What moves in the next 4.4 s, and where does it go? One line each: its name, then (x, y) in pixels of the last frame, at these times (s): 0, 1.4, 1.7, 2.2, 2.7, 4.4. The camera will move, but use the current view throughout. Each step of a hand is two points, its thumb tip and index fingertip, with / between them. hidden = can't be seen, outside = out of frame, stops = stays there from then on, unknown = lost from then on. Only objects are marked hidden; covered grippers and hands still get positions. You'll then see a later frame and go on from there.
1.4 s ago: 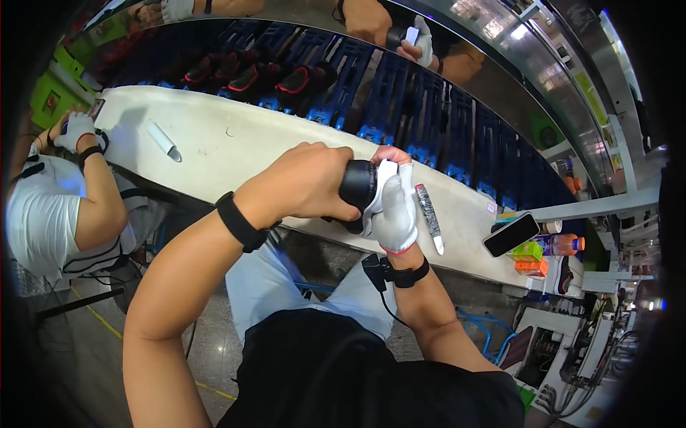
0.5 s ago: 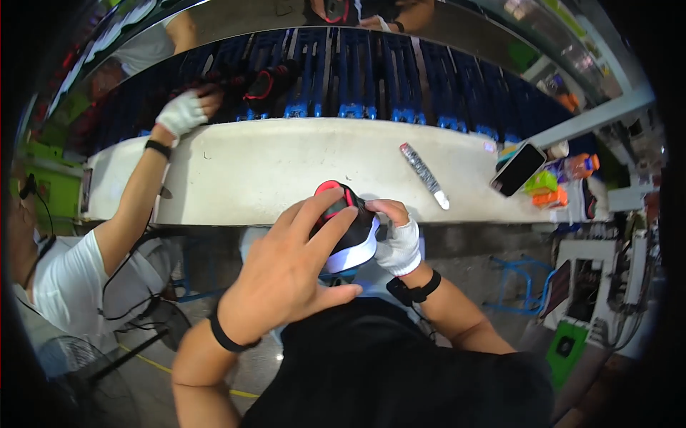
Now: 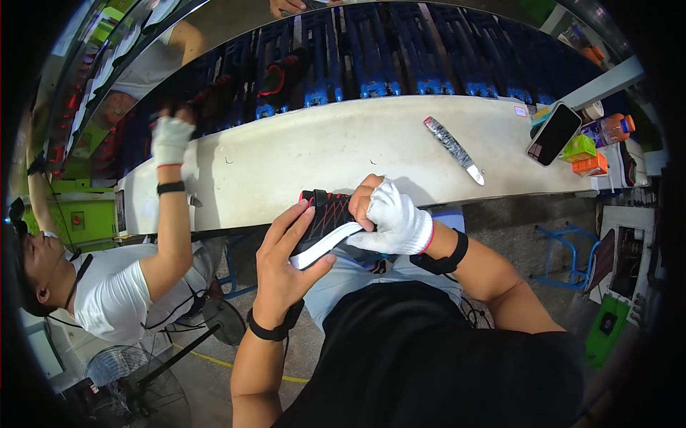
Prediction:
black shoe upper with red laces: (281, 75) (319, 137) (301, 156) (350, 200) (318, 222) (307, 219)
white shoe sole: hidden outside outside outside (349, 51) (317, 249)
left hand: (326, 257)/(312, 210) (310, 149)/(303, 116) (304, 171)/(298, 138) (370, 207)/(361, 181) (317, 236)/(303, 217) (324, 272)/(293, 204)

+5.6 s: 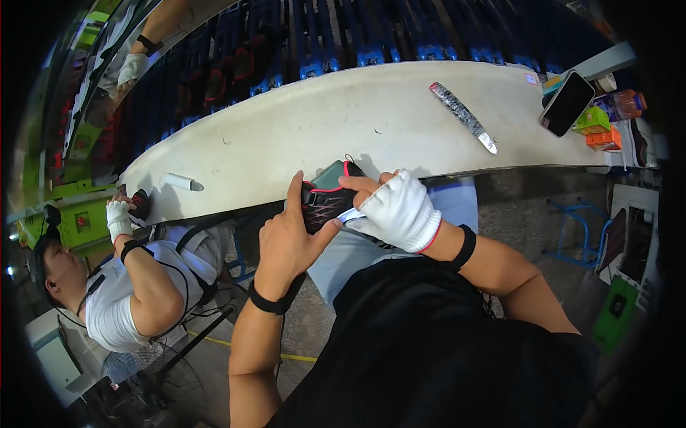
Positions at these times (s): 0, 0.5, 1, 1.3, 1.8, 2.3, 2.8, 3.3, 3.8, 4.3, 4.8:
black shoe upper with red laces: (332, 198) (377, 183) (346, 190) (364, 192) (314, 196) (306, 160) (382, 146) (339, 202) (315, 216) (406, 174) hidden
white shoe sole: (349, 217) (383, 216) (362, 236) (374, 233) (335, 192) (332, 144) (391, 135) (362, 235) (326, 245) (415, 224) (574, 53)
black shoe upper with red laces: hidden (246, 60) (246, 60) (246, 60) (246, 60) (246, 60) (246, 60) (246, 60) (246, 60) (246, 60) (265, 74)
left hand: (337, 230)/(293, 175) (410, 218)/(381, 197) (404, 231)/(379, 222) (399, 230)/(381, 207) (332, 216)/(312, 166) (322, 186)/(293, 144) (379, 170)/(357, 132) (350, 269)/(339, 169) (332, 262)/(308, 216) (300, 48)/(276, 23) (256, 67)/(267, 77)
right hand: (359, 216)/(364, 204) (388, 258)/(396, 191) (401, 262)/(404, 212) (408, 257)/(414, 212) (359, 215)/(339, 144) (336, 123)/(324, 93) (409, 93)/(358, 78) (373, 235)/(377, 162) (358, 233)/(354, 190) (401, 250)/(437, 157) unknown

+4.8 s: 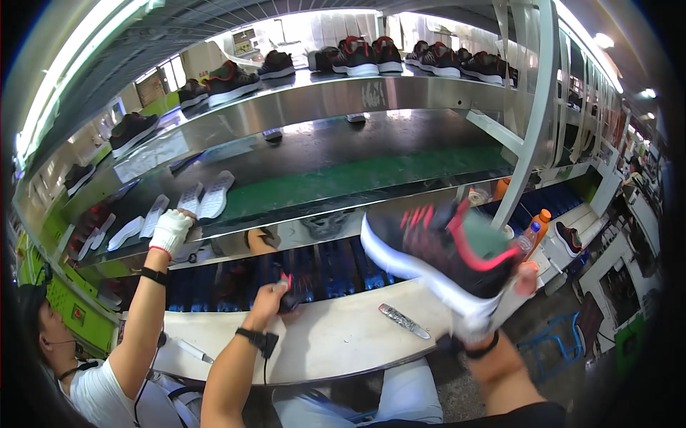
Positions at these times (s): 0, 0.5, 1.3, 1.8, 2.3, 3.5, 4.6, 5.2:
black shoe upper with red laces: (448, 244) (239, 76) hidden hidden hidden hidden hidden hidden
white shoe sole: (427, 278) (239, 93) hidden hidden hidden hidden hidden hidden
black shoe upper with red laces: (289, 291) (297, 341) (333, 364) (330, 364) (334, 366) (311, 379) (348, 363) (345, 371)
white shoe sole: hidden (219, 193) (300, 285) (329, 383) (331, 381) (313, 391) (342, 377) (333, 392)
left hand: (282, 284)/(286, 292) (325, 347)/(318, 321) (332, 380)/(326, 364) (338, 393)/(325, 388) (342, 392)/(321, 390) (309, 405)/(293, 376) (368, 389)/(345, 378) (356, 399)/(344, 384)
right hand: (506, 229)/(426, 209) (252, 225)/(260, 207) (336, 300)/(334, 292) (354, 395)/(356, 379) (352, 395)/(363, 378) (335, 399)/(341, 384) (356, 400)/(357, 360) (357, 407)/(357, 386)

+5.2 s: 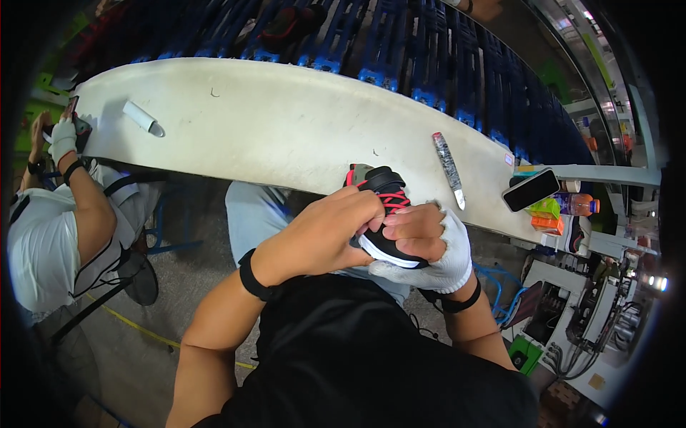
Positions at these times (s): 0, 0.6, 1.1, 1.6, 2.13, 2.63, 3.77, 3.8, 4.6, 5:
black shoe upper with red laces: (384, 209) (332, 205) (331, 148) (391, 152) (373, 197) (312, 216) (419, 184) (448, 169) hidden hidden
white shoe sole: (386, 255) (370, 206) (388, 143) (416, 148) (388, 224) (314, 248) (405, 222) (429, 210) hidden hidden
black shoe upper with red laces: (289, 24) (289, 24) (289, 24) (289, 24) (289, 24) (289, 24) (289, 24) (289, 24) (308, 59) (281, 128)
left hand: (371, 251)/(369, 225) (324, 217)/(341, 170) (336, 179)/(321, 123) (392, 185)/(375, 128) (354, 240)/(375, 173) (309, 266)/(298, 196) (340, 224)/(327, 121) (339, 194)/(327, 96) (289, 53)/(286, 64) (288, 129)/(280, 96)
right hand: (375, 267)/(402, 245) (385, 184)/(376, 158) (413, 129)/(392, 102) (434, 139)/(404, 111) (370, 232)/(395, 162) (337, 240)/(343, 212) (481, 211)/(474, 159) (506, 215)/(507, 156) unknown

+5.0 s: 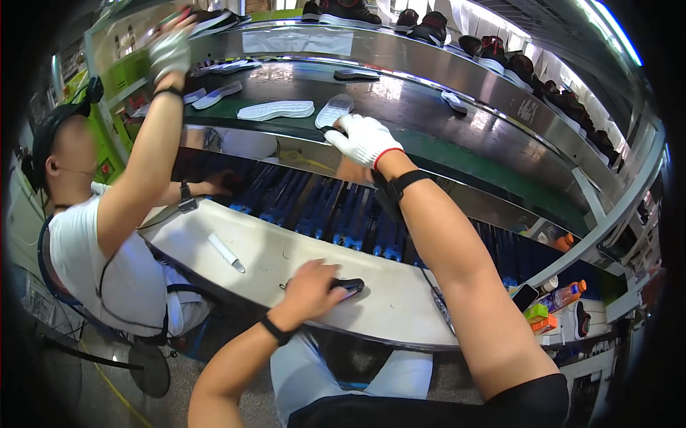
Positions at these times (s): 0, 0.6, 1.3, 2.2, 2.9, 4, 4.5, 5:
black shoe upper with red laces: (341, 288) (384, 319) (389, 323) (376, 317) (342, 329) (393, 330) (390, 326) (390, 334)
white shoe sole: (334, 111) (442, 304) (390, 349) (366, 338) (337, 350) (398, 352) (398, 351) (390, 358)
left hand: (341, 289)/(337, 267) (367, 335)/(382, 319) (383, 359)/(363, 348) (368, 360)/(369, 305) (322, 358)/(316, 304) (393, 362)/(384, 344) (386, 363)/(379, 352) (375, 364)/(373, 344)
right hand: (327, 135)/(339, 127) (443, 314)/(448, 300) (382, 363)/(405, 347) (355, 352)/(370, 339) (342, 356)/(355, 347) (384, 369)/(408, 337) (383, 359)/(408, 329) (390, 368)/(407, 347)

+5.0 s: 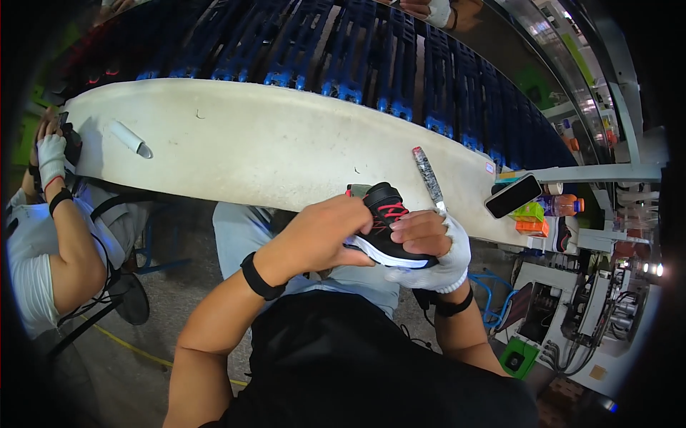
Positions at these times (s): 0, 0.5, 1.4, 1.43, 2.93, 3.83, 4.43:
black shoe upper with red laces: (386, 223) (315, 208) (369, 165) (375, 169) (286, 203) hidden hidden
white shoe sole: (384, 257) (348, 205) (391, 159) (398, 163) (309, 219) hidden hidden
left hand: (361, 257)/(359, 233) (312, 239)/(320, 190) (365, 207)/(339, 159) (374, 212)/(346, 166) (285, 232)/(247, 216) unknown
right hand: (385, 273)/(411, 247) (356, 221)/(356, 172) (401, 159)/(378, 133) (413, 163)/(384, 137) (305, 241)/(312, 198) unknown

